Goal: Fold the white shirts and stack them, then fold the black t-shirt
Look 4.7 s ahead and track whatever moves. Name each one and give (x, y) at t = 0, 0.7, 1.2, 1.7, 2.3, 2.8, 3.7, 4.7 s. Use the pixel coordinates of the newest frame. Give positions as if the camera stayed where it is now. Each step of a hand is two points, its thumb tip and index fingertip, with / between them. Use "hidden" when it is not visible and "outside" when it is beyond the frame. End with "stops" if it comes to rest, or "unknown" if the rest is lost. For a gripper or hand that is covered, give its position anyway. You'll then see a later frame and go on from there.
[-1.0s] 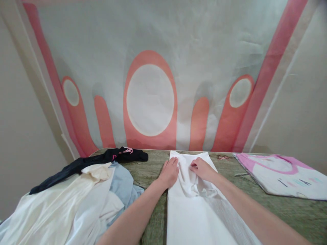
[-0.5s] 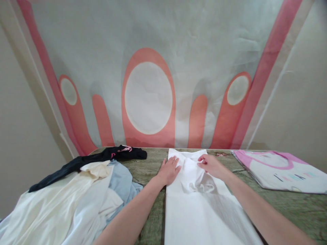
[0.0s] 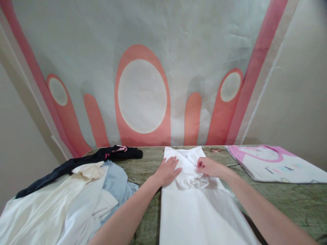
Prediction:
left hand: (181, 169)/(180, 161) (195, 186)/(189, 176) (195, 181)/(194, 179) (188, 157)/(187, 157) (187, 160)/(185, 160) (192, 164)/(194, 161) (175, 167)/(180, 164) (174, 170)/(176, 168)
right hand: (198, 170)/(198, 168) (199, 178)/(198, 179) (200, 171)/(198, 174) (203, 151)/(198, 149) (195, 150)/(193, 149) (196, 149)/(193, 148) (187, 167)/(186, 168) (182, 170)/(181, 172)

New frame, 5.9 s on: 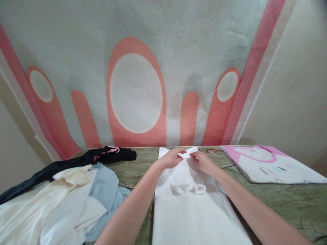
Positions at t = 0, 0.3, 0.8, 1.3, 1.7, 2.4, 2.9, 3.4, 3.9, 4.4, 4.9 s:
white button-up shirt: (189, 195) (188, 195) (188, 194) (190, 196) (189, 196) (193, 200) (195, 202) (195, 203) (193, 201) (192, 200) (193, 204)
left hand: (180, 160)/(186, 155) (169, 157)/(173, 156) (180, 162)/(178, 153) (185, 165)/(182, 157) (186, 166)/(188, 158) (196, 200)/(202, 190) (198, 192)/(200, 192) (201, 190)/(204, 192) (193, 186)/(201, 180) (188, 220)/(190, 196) (174, 235)/(177, 201)
right hand: (192, 159)/(188, 157) (188, 166)/(187, 162) (193, 170)/(190, 165) (194, 173)/(190, 174) (203, 171)/(199, 173) (211, 190)/(206, 191) (206, 201)/(209, 197) (211, 199)/(209, 198) (212, 193)/(206, 190) (206, 221)/(194, 191) (225, 225)/(209, 189)

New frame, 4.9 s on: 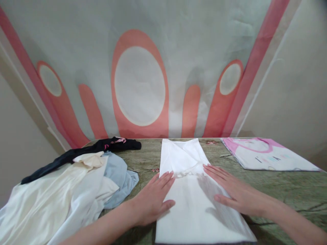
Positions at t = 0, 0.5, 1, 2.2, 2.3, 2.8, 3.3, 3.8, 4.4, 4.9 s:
white button-up shirt: (191, 182) (190, 183) (191, 184) (188, 175) (188, 174) (189, 176) (194, 170) (193, 171) (192, 169) (190, 154)
left hand: (175, 202)/(177, 179) (173, 211)/(173, 184) (151, 222)/(167, 213) (168, 200)/(174, 202) (167, 191)/(172, 196) (171, 206)/(173, 213) (173, 150)/(174, 150) (174, 154)/(174, 148) (172, 155)/(174, 144) (172, 145)/(174, 141)
right hand: (217, 197)/(205, 171) (218, 201)/(207, 177) (253, 214)/(227, 202) (231, 197)/(222, 196) (227, 193)/(220, 191) (230, 199)/(220, 193) (217, 157)/(210, 154) (212, 159)/(208, 158) (213, 159)/(211, 158) (206, 146)/(203, 144)

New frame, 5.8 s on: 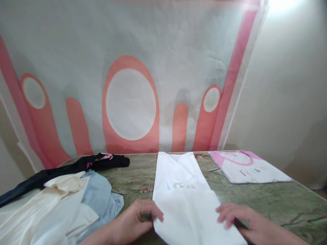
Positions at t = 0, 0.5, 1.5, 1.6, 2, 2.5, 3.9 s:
left hand: (154, 223)/(163, 224) (162, 192)/(167, 185) (166, 167)/(167, 160) (166, 174)/(166, 169) (164, 196)/(162, 178) (160, 193)/(156, 175) (162, 240)/(169, 230)
right hand: (234, 228)/(228, 229) (212, 182)/(206, 178) (187, 163)/(185, 161) (190, 170)/(188, 167) (203, 187)/(200, 176) (209, 188)/(209, 178) (227, 231)/(215, 219)

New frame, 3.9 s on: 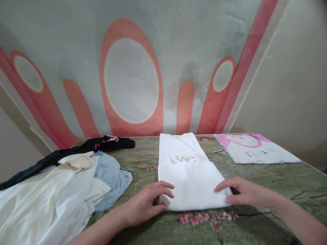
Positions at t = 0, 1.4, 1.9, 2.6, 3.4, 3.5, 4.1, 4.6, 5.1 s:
white button-up shirt: (187, 169) (186, 169) (187, 170) (186, 169) (186, 168) (185, 168) (185, 166) (185, 165) (184, 163)
left hand: (168, 208)/(174, 200) (165, 169)/(163, 164) (165, 167)/(169, 158) (165, 168)/(174, 162) (190, 190)/(187, 168) (190, 190)/(187, 167) (185, 185)/(184, 165) (211, 186)/(212, 173) (207, 184)/(208, 169)
right hand: (229, 202)/(217, 192) (202, 163)/(201, 162) (207, 166)/(202, 161) (208, 163)/(202, 160) (192, 178)/(186, 164) (192, 179)/(186, 164) (199, 167)/(195, 156) (225, 173)/(218, 174) (234, 193)/(222, 189)

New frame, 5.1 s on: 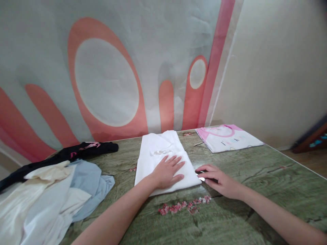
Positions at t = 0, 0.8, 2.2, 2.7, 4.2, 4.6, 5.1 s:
left hand: (184, 177)/(186, 163) (185, 176)/(187, 163) (169, 162)/(171, 153) (175, 157)/(177, 151) (170, 159)/(173, 150) (182, 172)/(180, 160) (149, 171)/(153, 160)
right hand: (206, 180)/(197, 179) (202, 188)/(200, 182) (185, 152)/(185, 151) (184, 154)/(182, 150) (187, 150)/(186, 148) (178, 160)/(174, 150) (176, 165)/(175, 153)

